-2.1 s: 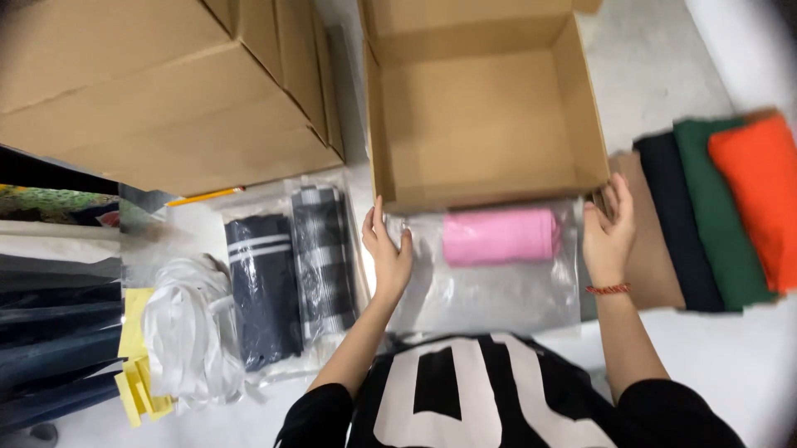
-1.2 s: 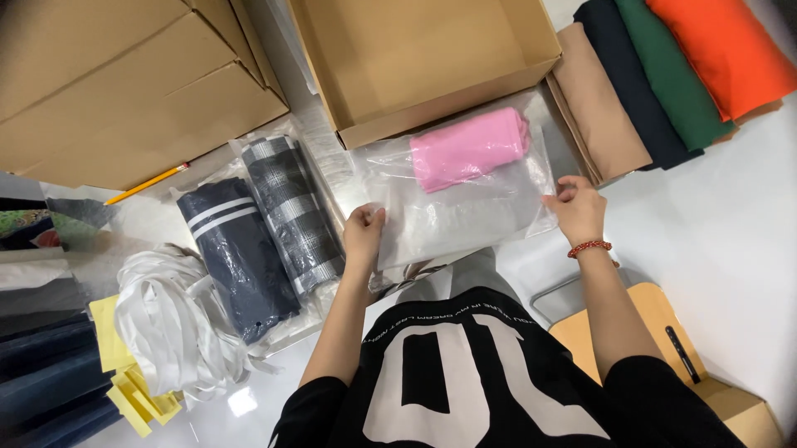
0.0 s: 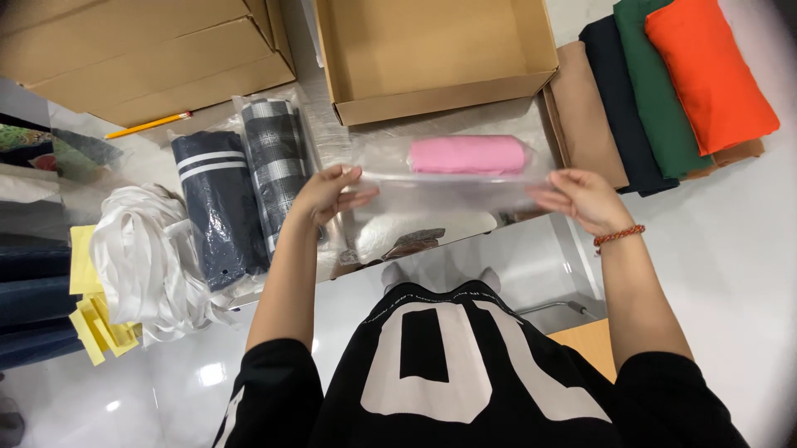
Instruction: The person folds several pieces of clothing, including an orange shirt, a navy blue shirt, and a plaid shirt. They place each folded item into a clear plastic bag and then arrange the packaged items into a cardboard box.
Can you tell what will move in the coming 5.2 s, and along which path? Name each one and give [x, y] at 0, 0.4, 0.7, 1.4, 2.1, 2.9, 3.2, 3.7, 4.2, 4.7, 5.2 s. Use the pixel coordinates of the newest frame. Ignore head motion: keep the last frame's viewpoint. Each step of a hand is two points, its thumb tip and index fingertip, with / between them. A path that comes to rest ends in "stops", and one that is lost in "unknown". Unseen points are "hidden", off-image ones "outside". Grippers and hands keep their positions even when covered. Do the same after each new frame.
pink garment in clear bag: [458, 164] [457, 168] [460, 179] [455, 194] [433, 192] [445, 22] [443, 57] [426, 58] [431, 47] stops
left hand: [363, 168]/[363, 176] [367, 198]/[365, 198] [362, 200]/[358, 202] [365, 201]/[343, 191] [358, 188]/[353, 193] [356, 30]/[341, 0] [363, 71]/[367, 44] [315, 120]/[301, 97] [239, 318]/[253, 317] [236, 308]/[251, 297] [231, 286]/[250, 296]
right hand: [551, 174]/[544, 178] [539, 194]/[539, 192] [536, 211]/[545, 206] [518, 177]/[543, 181] [486, 194]/[504, 170] [522, 7]/outside [506, 51]/[505, 28] [420, 48]/[418, 23] [189, 114]/[200, 117] [171, 130]/[211, 132] [152, 146]/[208, 132]

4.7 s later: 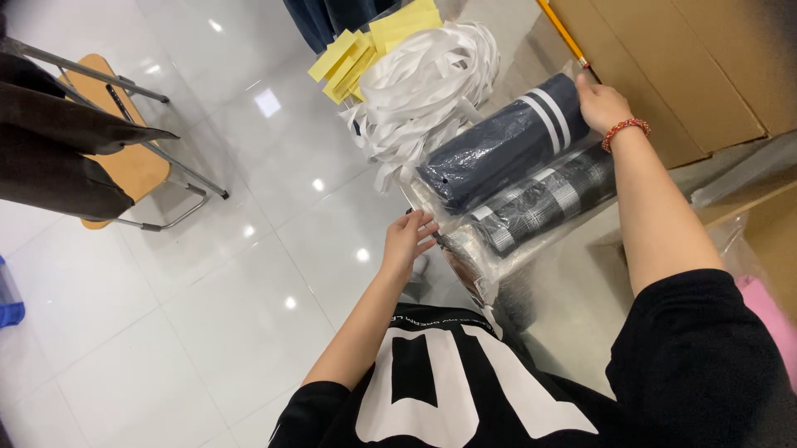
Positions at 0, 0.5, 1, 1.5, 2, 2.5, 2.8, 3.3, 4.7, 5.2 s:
cardboard mailer box: [753, 243] [753, 243] [753, 243] [753, 243] [753, 243] [753, 243] [753, 243] [765, 295] [734, 303] [705, 304]
navy striped garment in clear bag: [501, 146] [505, 150] [502, 154] [623, 133] outside outside outside outside hidden hidden
left hand: [419, 211]/[426, 213] [439, 199]/[423, 206] [451, 191]/[433, 200] [521, 171]/[494, 177] outside outside/[784, 202] [766, 242]/outside [689, 248]/[690, 225] [682, 269]/[677, 230] [778, 261]/[720, 225]
right hand: [578, 72]/[577, 103] [567, 73]/[584, 108] [557, 101]/[576, 101] [753, 124]/[768, 106] outside outside outside outside outside outside

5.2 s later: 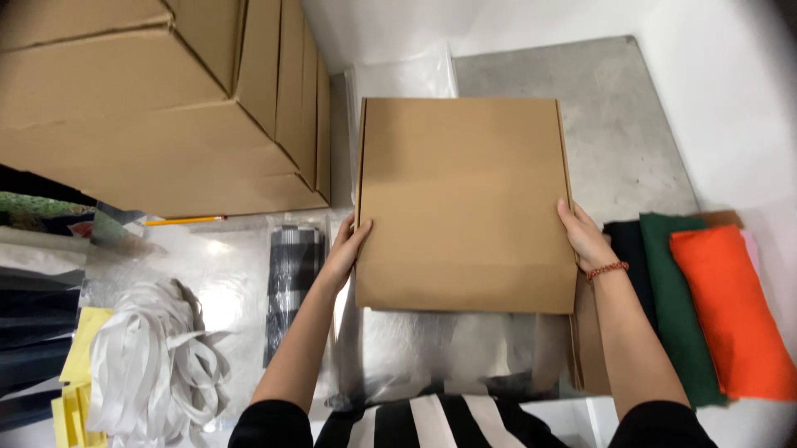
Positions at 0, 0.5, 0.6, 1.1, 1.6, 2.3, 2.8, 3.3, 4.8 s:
cardboard mailer box: [464, 205] [470, 211] [474, 223] [496, 320] [478, 276] [476, 259] [480, 256] [468, 282] [433, 338]
left hand: [375, 215]/[358, 213] [357, 224]/[344, 191] [347, 235]/[342, 197] [270, 262]/[331, 259] [245, 220]/[297, 199] [267, 193]/[278, 157] [263, 190]/[284, 158] [307, 257]/[300, 228] [342, 393]/[343, 371]
right hand: [554, 197]/[558, 194] [573, 198]/[578, 176] [591, 212]/[590, 184] [713, 276]/[659, 264] [727, 256]/[667, 244] [746, 264]/[686, 203] [743, 237]/[720, 180] [663, 290]/[678, 261] [568, 370]/[574, 357]

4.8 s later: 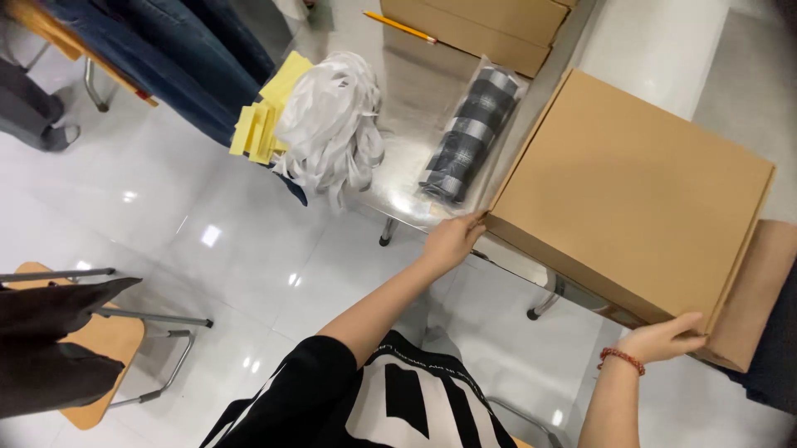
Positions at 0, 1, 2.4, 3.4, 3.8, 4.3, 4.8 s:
cardboard mailer box: [635, 205] [591, 209] stops
white ribbon strip: hidden [242, 130] outside outside outside outside [593, 426]
left hand: [483, 228]/[484, 216] [238, 129]/[241, 127] outside outside outside outside [453, 375]/[429, 371]
right hand: [699, 320]/[704, 317] [316, 218]/[320, 209] outside outside outside [485, 440]/outside outside

